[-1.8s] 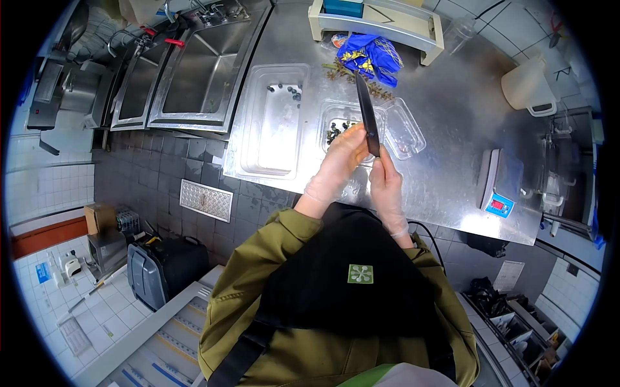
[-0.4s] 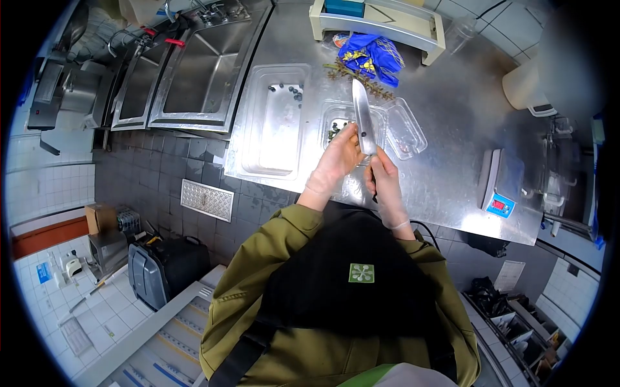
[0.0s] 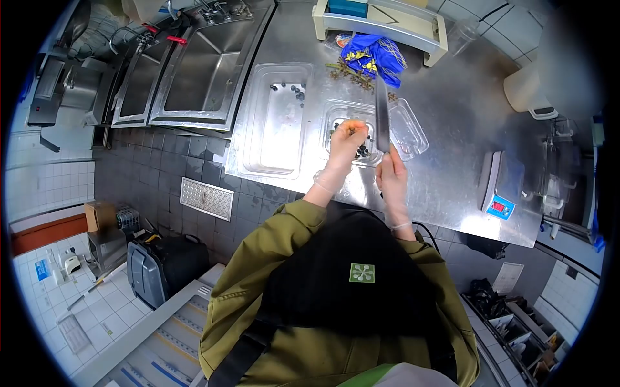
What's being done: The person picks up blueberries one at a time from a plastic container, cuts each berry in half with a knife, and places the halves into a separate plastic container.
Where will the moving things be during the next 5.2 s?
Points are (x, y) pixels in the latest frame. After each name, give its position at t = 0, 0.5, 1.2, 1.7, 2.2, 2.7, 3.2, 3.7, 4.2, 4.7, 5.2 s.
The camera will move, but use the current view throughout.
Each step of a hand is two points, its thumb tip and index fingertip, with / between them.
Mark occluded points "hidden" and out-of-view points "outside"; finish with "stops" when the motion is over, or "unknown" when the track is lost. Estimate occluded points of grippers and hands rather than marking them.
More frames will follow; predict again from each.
kitchen knife with black handle: (383, 120) (410, 125) (402, 127) (363, 113) (363, 112) (369, 114) (369, 113) (361, 120) (364, 122) (363, 119) (367, 115)
blueberry: hidden hidden hidden (355, 116) (366, 126) (372, 127) (369, 122) (361, 125) (363, 128) (365, 139) hidden
left hand: (365, 130)/(365, 127) (297, 91)/(300, 87) (292, 89)/(294, 78) (345, 115)/(359, 109) (358, 122)/(374, 122) (355, 120)/(365, 114) (359, 123)/(363, 115) (353, 121)/(367, 121) (352, 123)/(367, 120) (354, 124)/(370, 122) (368, 127)/(367, 120)
right hand: (384, 157)/(384, 145) (408, 161)/(406, 148) (403, 163)/(401, 148) (377, 165)/(379, 149) (378, 164)/(379, 145) (378, 164)/(380, 146) (376, 161)/(377, 144) (378, 164)/(377, 142) (379, 165)/(381, 143) (373, 158)/(368, 142) (374, 148)/(368, 137)

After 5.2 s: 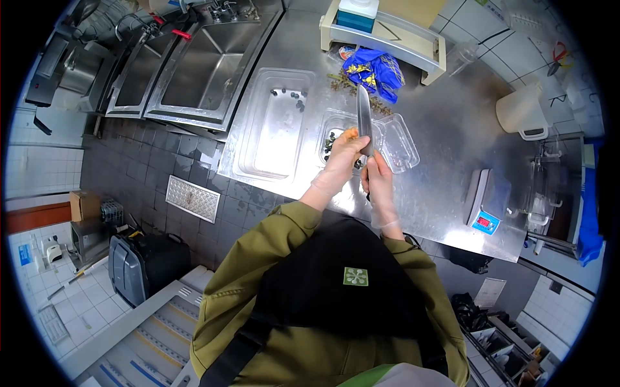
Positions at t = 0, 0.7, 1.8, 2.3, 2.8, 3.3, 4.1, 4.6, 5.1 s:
kitchen knife with black handle: (365, 127) (384, 123) (398, 137) (360, 122) (365, 130) (365, 129) (369, 124) (369, 123) (374, 125)
blueberry: hidden hidden hidden (343, 123) (359, 134) (367, 147) hidden hidden (370, 142)
left hand: (366, 139)/(365, 132) (358, 133)/(366, 135) (293, 105)/(296, 100) (336, 124)/(344, 114) (351, 132)/(363, 127) (350, 132)/(360, 131) (363, 139)/(366, 131) (361, 139)/(373, 140) (358, 132)/(366, 132)
right hand: (370, 159)/(364, 148) (385, 152)/(378, 157) (397, 169)/(387, 171) (370, 169)/(370, 159) (376, 177)/(377, 165) (372, 176)/(371, 167) (374, 170)/(369, 165) (375, 168)/(373, 162) (378, 161)/(371, 167)

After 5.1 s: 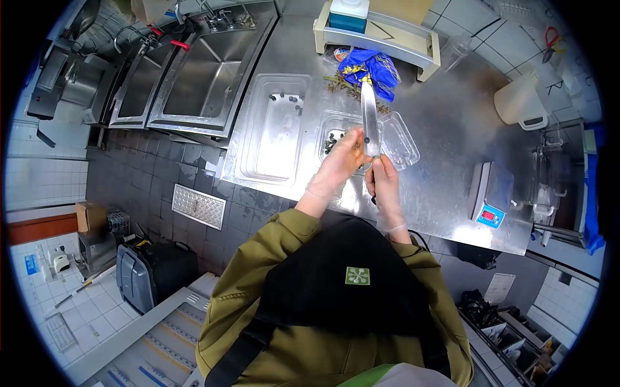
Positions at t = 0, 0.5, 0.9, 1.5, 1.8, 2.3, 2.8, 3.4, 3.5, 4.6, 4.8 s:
kitchen knife with black handle: (370, 123) (389, 127) (395, 131) (356, 120) (361, 128) (363, 130) (361, 123) (366, 124) (368, 123) (365, 126) (364, 127)
blueberry: hidden hidden hidden (345, 121) (353, 129) (356, 130) (366, 142) (370, 144) (371, 141) (364, 143) hidden
left hand: (355, 131)/(363, 131) (353, 140)/(355, 130) (297, 108)/(301, 105) (337, 120)/(344, 114) (346, 125)/(357, 123) (350, 124)/(364, 124) (361, 136)/(373, 137) (361, 137)/(371, 131) (364, 139)/(372, 130) (352, 130)/(369, 131) (360, 138)/(361, 133)
right hand: (376, 159)/(370, 164) (389, 162)/(380, 162) (395, 163)/(385, 164) (368, 167)/(367, 160) (374, 174)/(375, 164) (375, 177)/(375, 165) (373, 170)/(371, 163) (373, 169)/(373, 160) (373, 168)/(373, 161) (372, 161)/(365, 167) (369, 161)/(362, 166)

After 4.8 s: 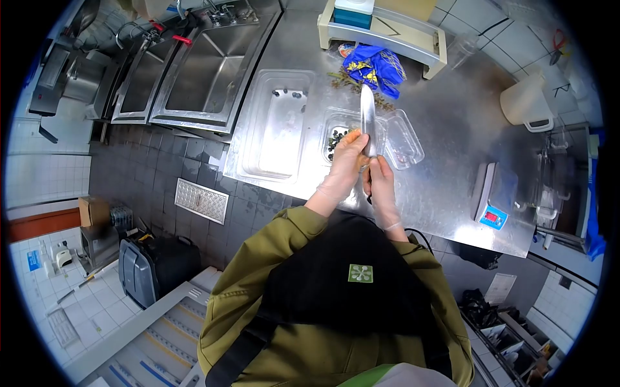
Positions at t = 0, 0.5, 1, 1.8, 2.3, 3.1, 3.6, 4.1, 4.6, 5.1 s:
kitchen knife with black handle: (368, 126) (398, 126) (402, 129) (377, 125) (378, 132) (382, 131) (381, 130) stops
blueberry: hidden hidden hidden (352, 119) (374, 135) (376, 137) (381, 143) (377, 146) (382, 144) hidden
blueberry: hidden hidden hidden (347, 134) (367, 149) stops
left hand: (363, 137)/(365, 132) (332, 109)/(332, 102) (301, 110)/(304, 106) (343, 118)/(352, 113) (369, 128)/(379, 130) (368, 133)/(380, 131) (376, 138)/(388, 139) (364, 131)/(371, 132) (372, 139)/(381, 129) (366, 134)/(377, 131)
right hand: (372, 160)/(366, 165) (394, 157)/(386, 159) (399, 160)/(390, 163) (382, 171)/(380, 166) (384, 176)/(384, 168) (386, 177)/(388, 167) (385, 175)/(388, 163) (380, 174)/(381, 166) stops

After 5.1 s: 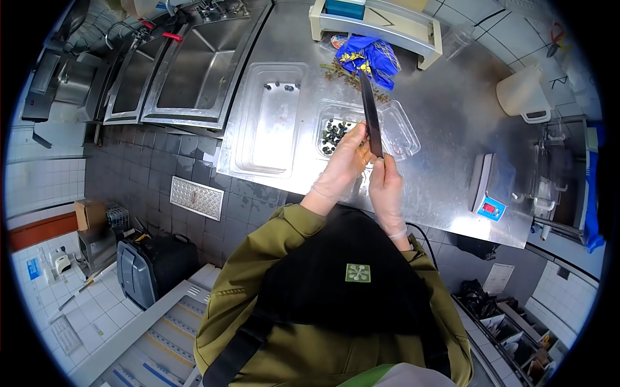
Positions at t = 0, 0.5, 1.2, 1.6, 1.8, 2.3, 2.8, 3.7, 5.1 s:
blueberry: (362, 142) (364, 141) (367, 133) (368, 132) (368, 132) (364, 128) (360, 127) (368, 132) hidden

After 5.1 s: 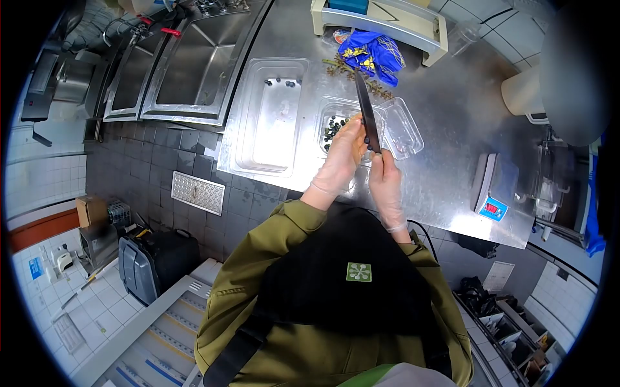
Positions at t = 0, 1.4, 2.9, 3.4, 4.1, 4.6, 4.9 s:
kitchen knife with black handle: (369, 116) (366, 111) (384, 127) (363, 118) (364, 121) (369, 116) (369, 115)
blueberry: hidden hidden hidden (356, 119) (356, 121) (363, 132) hidden
left hand: (357, 121)/(367, 114) (364, 131)/(368, 123) (288, 87)/(288, 81) (348, 115)/(363, 112) (349, 114)/(362, 118) (358, 126)/(369, 125) (357, 124)/(364, 120)
right hand: (376, 157)/(374, 154) (372, 140)/(366, 149) (371, 159)/(361, 164) (366, 163)/(370, 156) (361, 163)/(364, 158) (362, 158)/(366, 156) (360, 158)/(362, 158)

